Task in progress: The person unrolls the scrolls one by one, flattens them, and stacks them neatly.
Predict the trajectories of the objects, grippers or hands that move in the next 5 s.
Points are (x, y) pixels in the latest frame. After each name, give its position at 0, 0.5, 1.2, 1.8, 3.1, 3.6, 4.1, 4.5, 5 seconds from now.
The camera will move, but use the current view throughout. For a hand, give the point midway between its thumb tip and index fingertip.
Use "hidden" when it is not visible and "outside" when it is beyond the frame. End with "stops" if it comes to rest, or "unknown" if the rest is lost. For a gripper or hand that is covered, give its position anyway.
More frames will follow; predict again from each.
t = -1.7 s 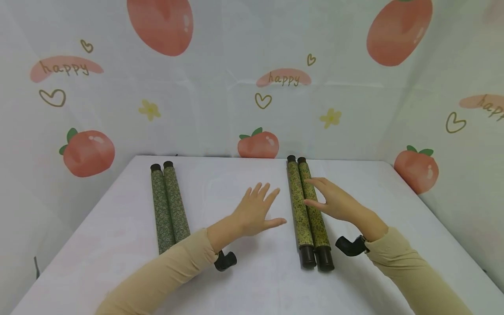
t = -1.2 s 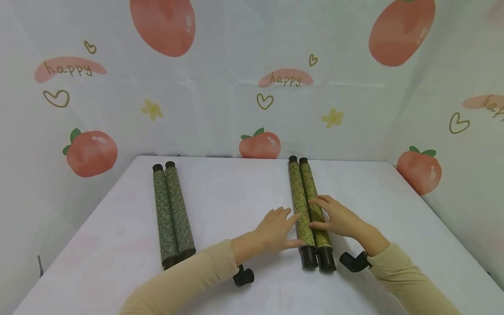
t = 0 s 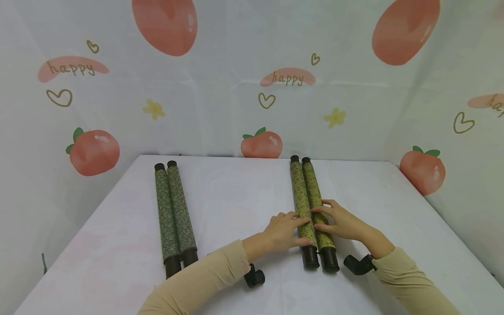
yellow-gold patterned scroll: (309, 207) (310, 207) (313, 207) (316, 207) (320, 208) (322, 208) (323, 208) stops
right hand: (311, 221) (314, 222) (319, 223) (326, 225) (334, 226) (339, 226) (342, 227) (343, 228) (346, 228)

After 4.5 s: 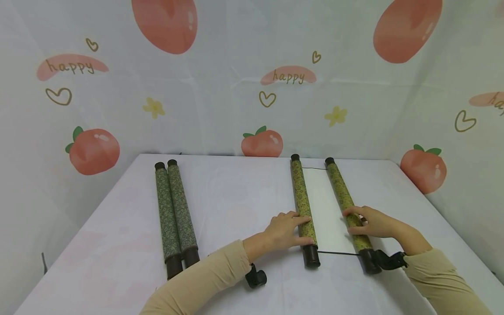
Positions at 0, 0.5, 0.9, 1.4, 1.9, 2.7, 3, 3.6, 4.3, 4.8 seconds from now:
yellow-gold patterned scroll: (326, 207) (327, 207) (329, 207) (330, 207) (332, 207) (333, 207) (334, 207) stops
right hand: (344, 227) (347, 227) (351, 227) (352, 227) (356, 227) (359, 229) (362, 228) (367, 228) (370, 225) (371, 227)

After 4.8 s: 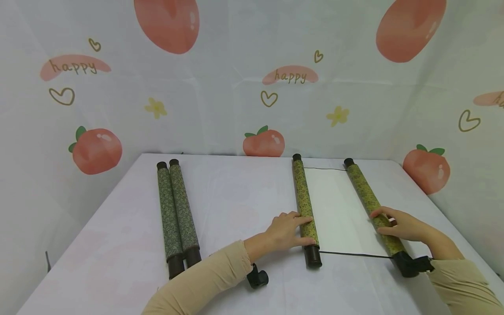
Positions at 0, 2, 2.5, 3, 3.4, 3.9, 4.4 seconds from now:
yellow-gold patterned scroll: (340, 208) (346, 209) stops
right hand: (373, 227) (388, 225) (393, 224) (394, 226) (399, 226) stops

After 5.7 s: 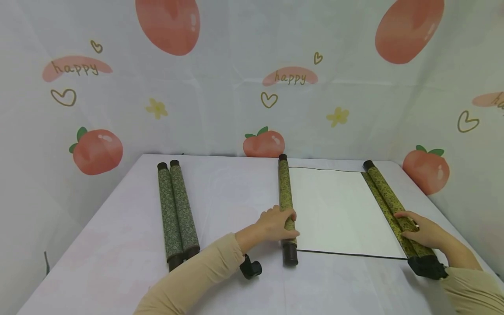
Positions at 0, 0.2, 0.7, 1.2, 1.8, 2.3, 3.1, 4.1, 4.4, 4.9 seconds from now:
yellow-gold patterned scroll: (342, 208) (341, 208) (339, 208) (337, 209) (335, 208) (333, 208) (330, 208) (326, 208) stops
left hand: (295, 230) (295, 229) (290, 228) (284, 227) (279, 225) (276, 226) (269, 224) (260, 222) (256, 221) (255, 220)

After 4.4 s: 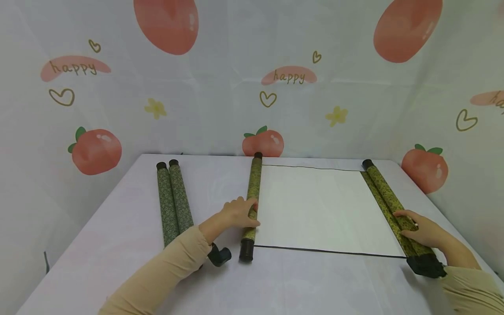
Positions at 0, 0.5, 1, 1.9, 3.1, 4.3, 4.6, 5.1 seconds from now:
yellow-gold patterned scroll: (324, 207) (322, 206) (321, 206) (317, 206) (313, 206) stops
left hand: (255, 220) (254, 220) (251, 220) (243, 219) (234, 216) (228, 214) stops

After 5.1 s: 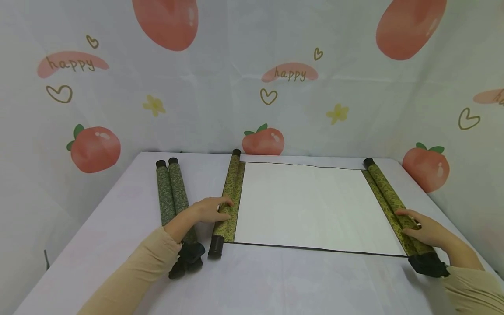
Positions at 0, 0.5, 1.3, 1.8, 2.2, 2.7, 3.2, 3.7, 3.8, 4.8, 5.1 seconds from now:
gray-green patterned scroll: (175, 210) (175, 210) (175, 210) (175, 210) (175, 210) (175, 210) (176, 212) (177, 211) (177, 210) (208, 176) (222, 171)
left hand: (229, 213) (228, 212) (201, 196) (177, 194) (162, 197) (163, 202) (170, 209) (172, 210) (172, 209) (205, 179) (222, 178)
right hand: (400, 223) (392, 210) (294, 187) (241, 191) (205, 206) (179, 226) (174, 234) (174, 234) (175, 234) (210, 212) (226, 210)

